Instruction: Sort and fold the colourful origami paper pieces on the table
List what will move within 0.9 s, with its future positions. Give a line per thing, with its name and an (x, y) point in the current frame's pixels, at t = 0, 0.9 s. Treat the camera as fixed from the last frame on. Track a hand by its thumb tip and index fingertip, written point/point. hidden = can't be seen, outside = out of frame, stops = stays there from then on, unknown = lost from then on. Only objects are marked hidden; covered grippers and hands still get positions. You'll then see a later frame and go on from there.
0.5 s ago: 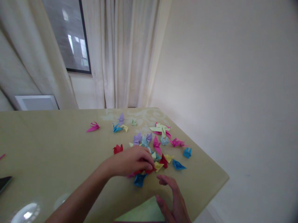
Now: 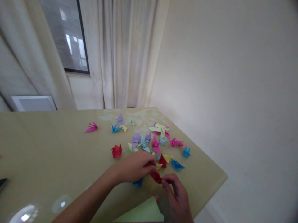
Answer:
magenta paper crane: (92, 128) (100, 137)
left hand: (154, 165)/(152, 168) (100, 138)/(98, 139)

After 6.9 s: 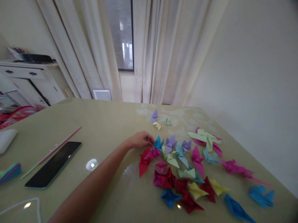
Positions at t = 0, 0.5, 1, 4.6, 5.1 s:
pale yellow paper crane: (157, 125) (159, 126) (150, 128) (175, 165) (177, 189)
left hand: (149, 142)/(153, 144) (151, 130)/(157, 123) (147, 128)/(148, 130) unknown

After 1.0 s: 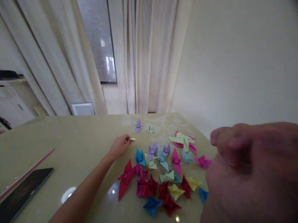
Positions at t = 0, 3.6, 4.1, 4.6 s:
pale yellow paper crane: (132, 139) (154, 171) (156, 195) (156, 195)

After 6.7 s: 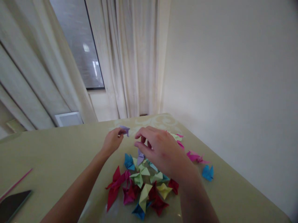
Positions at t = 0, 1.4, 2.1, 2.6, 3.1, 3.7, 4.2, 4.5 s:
lavender paper crane: (124, 130) (202, 159) (194, 159) (187, 159) stops
blue origami piece: (208, 173) (208, 173) (187, 167) (186, 170) (184, 166) stops
blue origami boat: (193, 191) (193, 191) (193, 191) (193, 189) (191, 184) stops
magenta origami piece: (195, 158) (195, 158) (178, 151) stops
left hand: (123, 135)/(127, 133) (106, 196)/(107, 185) (122, 168)/(120, 156) (119, 172)/(119, 159) (111, 165)/(113, 161) (112, 168)/(115, 164) (111, 167)/(114, 164) (91, 170)/(97, 169)
right hand: (136, 144)/(135, 141) (202, 156)/(204, 157) (188, 149)/(184, 144) (194, 150)/(187, 147) (191, 149)/(186, 148) (191, 150)/(187, 150) (193, 151)/(188, 151) (241, 187)/(222, 174)

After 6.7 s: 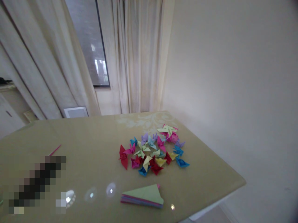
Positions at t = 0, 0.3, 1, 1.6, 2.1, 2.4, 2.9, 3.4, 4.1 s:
stack of folded coloured paper: (144, 196) (148, 194) (146, 160) (133, 162) (133, 163) (136, 159) (143, 148) (142, 146) hidden
light green paper pinwheel: (168, 129) (168, 129) (150, 126) (123, 114) stops
magenta paper pinwheel: hidden hidden (161, 126) (141, 127) (141, 127) (136, 122) (131, 129) stops
blue origami piece: (178, 151) (178, 151) (178, 151) (178, 151) (160, 143) hidden hidden hidden hidden

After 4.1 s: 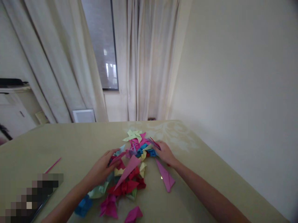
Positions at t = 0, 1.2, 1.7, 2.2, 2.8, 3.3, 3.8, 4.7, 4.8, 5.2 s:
light green paper pinwheel: (133, 136) (133, 136) (133, 136) (133, 136) (95, 143) (105, 154) (118, 177) hidden hidden hidden
magenta paper pinwheel: (140, 142) (119, 163) (106, 179) (109, 175) (128, 171) (135, 172) (135, 172) hidden hidden hidden
left hand: (120, 160)/(121, 151) (117, 164)/(120, 152) (136, 213)/(147, 184) outside/(122, 186) (144, 191)/(152, 176) (106, 159)/(105, 149) outside/(116, 188) (130, 143)/(125, 134) (129, 147)/(126, 139) (99, 185)/(104, 158)
right hand: (152, 146)/(151, 145) (160, 186)/(156, 156) (143, 162)/(140, 143) (149, 128)/(153, 124) (102, 154)/(103, 149) (159, 190)/(150, 160) (146, 164)/(145, 143) outside/(161, 180) (158, 213)/(153, 171) (140, 148)/(143, 134)

